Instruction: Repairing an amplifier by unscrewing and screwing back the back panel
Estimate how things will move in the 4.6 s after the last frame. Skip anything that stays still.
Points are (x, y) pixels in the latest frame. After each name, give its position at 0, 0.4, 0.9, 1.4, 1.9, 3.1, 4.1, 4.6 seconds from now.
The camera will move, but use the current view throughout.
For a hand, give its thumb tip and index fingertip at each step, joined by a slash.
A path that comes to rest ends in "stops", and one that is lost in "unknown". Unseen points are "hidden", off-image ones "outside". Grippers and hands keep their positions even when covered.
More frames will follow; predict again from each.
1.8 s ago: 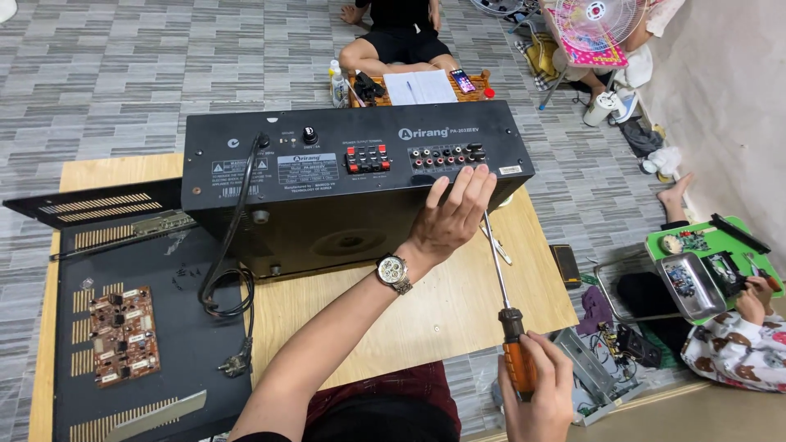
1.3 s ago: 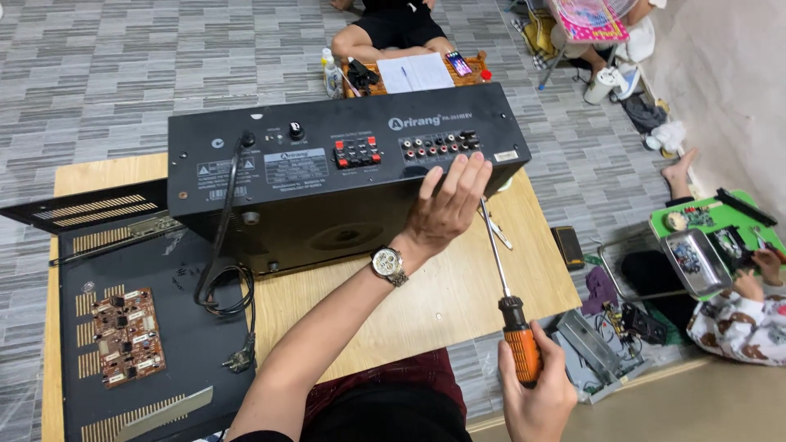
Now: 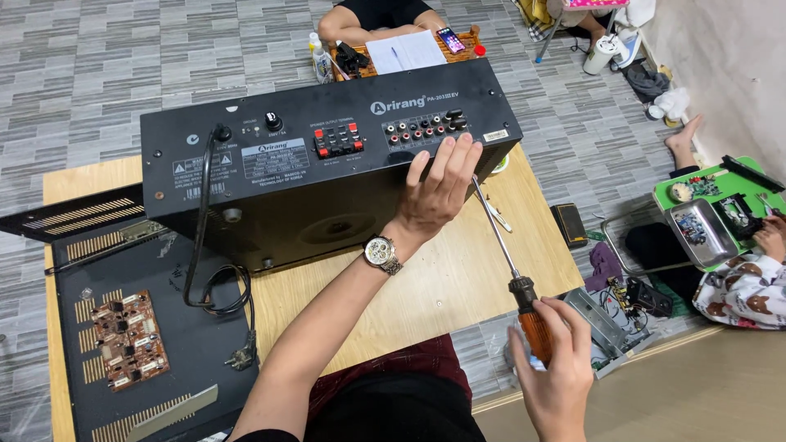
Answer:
orange-handled screwdriver: (518, 281) (514, 280) (516, 279) (520, 277) (516, 275) (540, 262) (422, 316) (330, 328)
left hand: (472, 169)/(479, 145) (475, 172)/(478, 143) (475, 169)/(477, 142) (474, 170)/(477, 142) (474, 165)/(478, 140) (475, 165)/(471, 134) (400, 308)/(411, 290) (332, 332)/(343, 343)
right hand: (514, 327)/(537, 302) (518, 325)/(540, 303) (515, 323)/(538, 297) (524, 320)/(544, 298) (514, 322)/(541, 297) (540, 288)/(560, 275) (432, 327)/(429, 283) (413, 303)/(408, 290)

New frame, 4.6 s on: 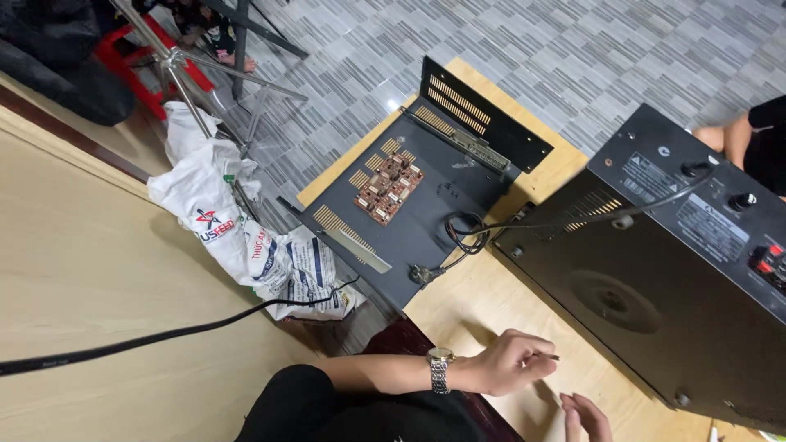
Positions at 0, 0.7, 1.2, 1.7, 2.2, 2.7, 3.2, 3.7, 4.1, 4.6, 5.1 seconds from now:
orange-handled screwdriver: (540, 357) (545, 366) (571, 367) (579, 372) (570, 365) (560, 354) (543, 350) stops
small screw: hidden hidden hidden (746, 424) (708, 408) (656, 387) (580, 355) hidden hidden hidden (574, 354)
left hand: (552, 367)/(524, 373) (556, 373)/(567, 378) (547, 356)/(552, 357) (548, 359)/(551, 355) (538, 357)/(547, 358) (574, 371)/(583, 365) (562, 363)/(569, 361) (565, 364)/(569, 360) (567, 366)/(568, 363) (566, 359)/(567, 356) (562, 359)/(567, 356)
right hand: (568, 412)/(572, 398) outside outside (744, 434)/(750, 432) outside/(759, 441) (680, 435)/(684, 438) (595, 362)/(584, 362) (588, 368)/(586, 378) (595, 376)/(585, 384) (584, 367)/(587, 365) (579, 360)/(579, 364)

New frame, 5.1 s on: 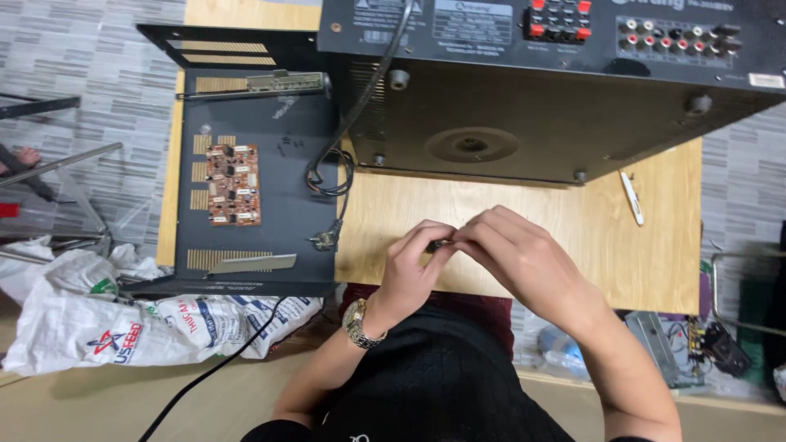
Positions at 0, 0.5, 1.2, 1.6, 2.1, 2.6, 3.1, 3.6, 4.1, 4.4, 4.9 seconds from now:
orange-handled screwdriver: (435, 246) (434, 247) (378, 261) (384, 270) (552, 257) (699, 162) (697, 157) (684, 245) (517, 287) (488, 290) (417, 301)
black Arirang amplifier: (528, 83) (528, 83) (528, 83) (534, 74) (514, 68) (510, 65) (499, 85) (520, 93) (530, 93) stops
small screw: (451, 239) (443, 223) (386, 134) (402, 129) (632, 110) outside outside outside (526, 167) (481, 165) (397, 163)
left hand: (457, 241)/(458, 236) (437, 242)/(445, 243) (365, 214)/(364, 209) (354, 137)/(320, 30) (373, 123)/(370, 71) (373, 133)/(349, 45) (372, 171)/(349, 110) (376, 175)/(352, 93) (365, 175)/(340, 85) (327, 161)/(292, 89) (394, 342)/(393, 351)
right hand: (457, 242)/(459, 245) (472, 257)/(479, 220) (379, 299)/(368, 287) (381, 308)/(365, 299) (509, 263)/(518, 268) (633, 137)/(653, 162) (626, 140)/(649, 162) (635, 232)/(639, 236) (508, 313)/(512, 290) (485, 317)/(483, 296) (425, 328)/(402, 313)

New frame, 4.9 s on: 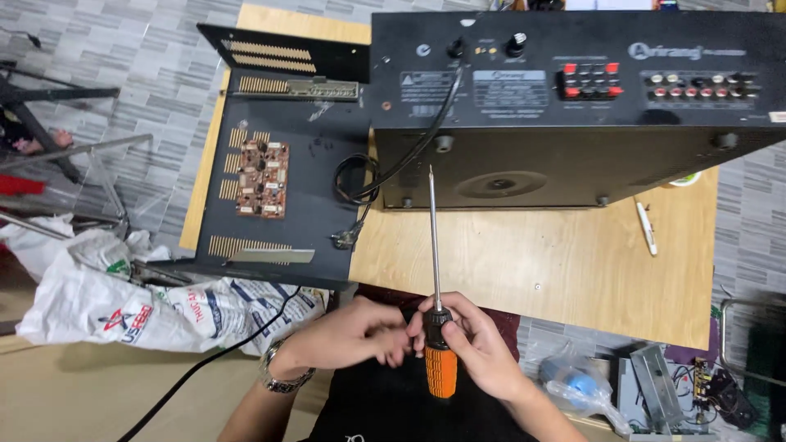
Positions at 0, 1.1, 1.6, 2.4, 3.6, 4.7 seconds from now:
orange-handled screwdriver: (437, 301) (426, 300) (426, 298) (427, 297) (423, 301) (421, 300)
small screw: (431, 168) (416, 166) stops
left hand: (411, 340)/(408, 350) (417, 391)/(426, 375) (418, 394)/(435, 385) (423, 392)/(456, 382) (423, 376)/(441, 339) (426, 383)/(449, 350)
right hand: (445, 327)/(422, 313) (434, 317)/(408, 307) (434, 316)/(407, 305) (440, 314)/(409, 304) (439, 324)/(413, 295) (435, 315)/(407, 298)

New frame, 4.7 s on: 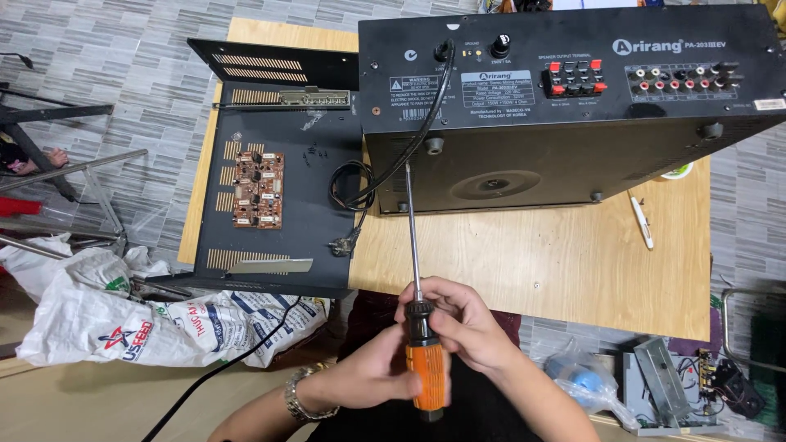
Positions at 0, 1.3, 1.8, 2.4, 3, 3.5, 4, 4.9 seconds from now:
orange-handled screwdriver: (418, 301) (419, 298) (418, 298) (417, 296) (421, 297) (420, 297) (411, 295) (394, 294)
left hand: (425, 383)/(448, 349) (422, 388)/(444, 337) (421, 384)/(446, 348) (416, 374)/(458, 350) (422, 379)/(453, 350) (423, 377)/(435, 331) (413, 366)/(426, 340) (382, 355)/(396, 331)
right hand: (431, 315)/(403, 300) (439, 318)/(388, 284) (435, 313)/(388, 282) (433, 308)/(388, 280) (440, 315)/(391, 284) (437, 315)/(392, 285) (436, 315)/(383, 285) (436, 310)/(375, 281)

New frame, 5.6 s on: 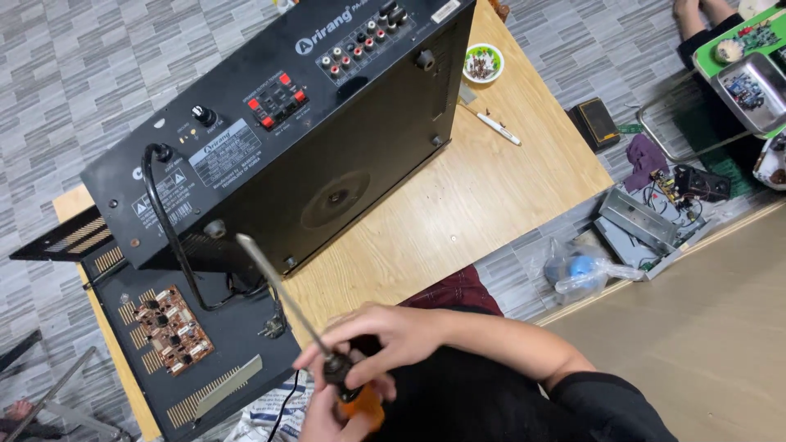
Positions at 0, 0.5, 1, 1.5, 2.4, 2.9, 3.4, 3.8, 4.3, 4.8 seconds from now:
orange-handled screwdriver: (328, 354) (372, 294) (368, 295) (369, 301) (379, 294) (378, 294) (375, 295) (374, 294) (373, 292) (375, 287)
small screw: hidden hidden hidden hidden (413, 261) (338, 334) (337, 334) (340, 335) (338, 335) (383, 297)
left hand: (368, 403)/(356, 353) (385, 291)/(385, 279) (382, 287)/(377, 280) (381, 288)/(374, 285) (386, 287)/(377, 279) (384, 289)/(377, 281) stops
right hand: (347, 386)/(297, 367) (380, 295)/(367, 280) (516, 138)/(520, 136) (507, 129)/(511, 128) (424, 262)/(424, 266) (347, 338)/(342, 340) (344, 341)/(340, 344) (349, 343)/(346, 344) (347, 344)/(348, 338) (385, 297)/(378, 297)

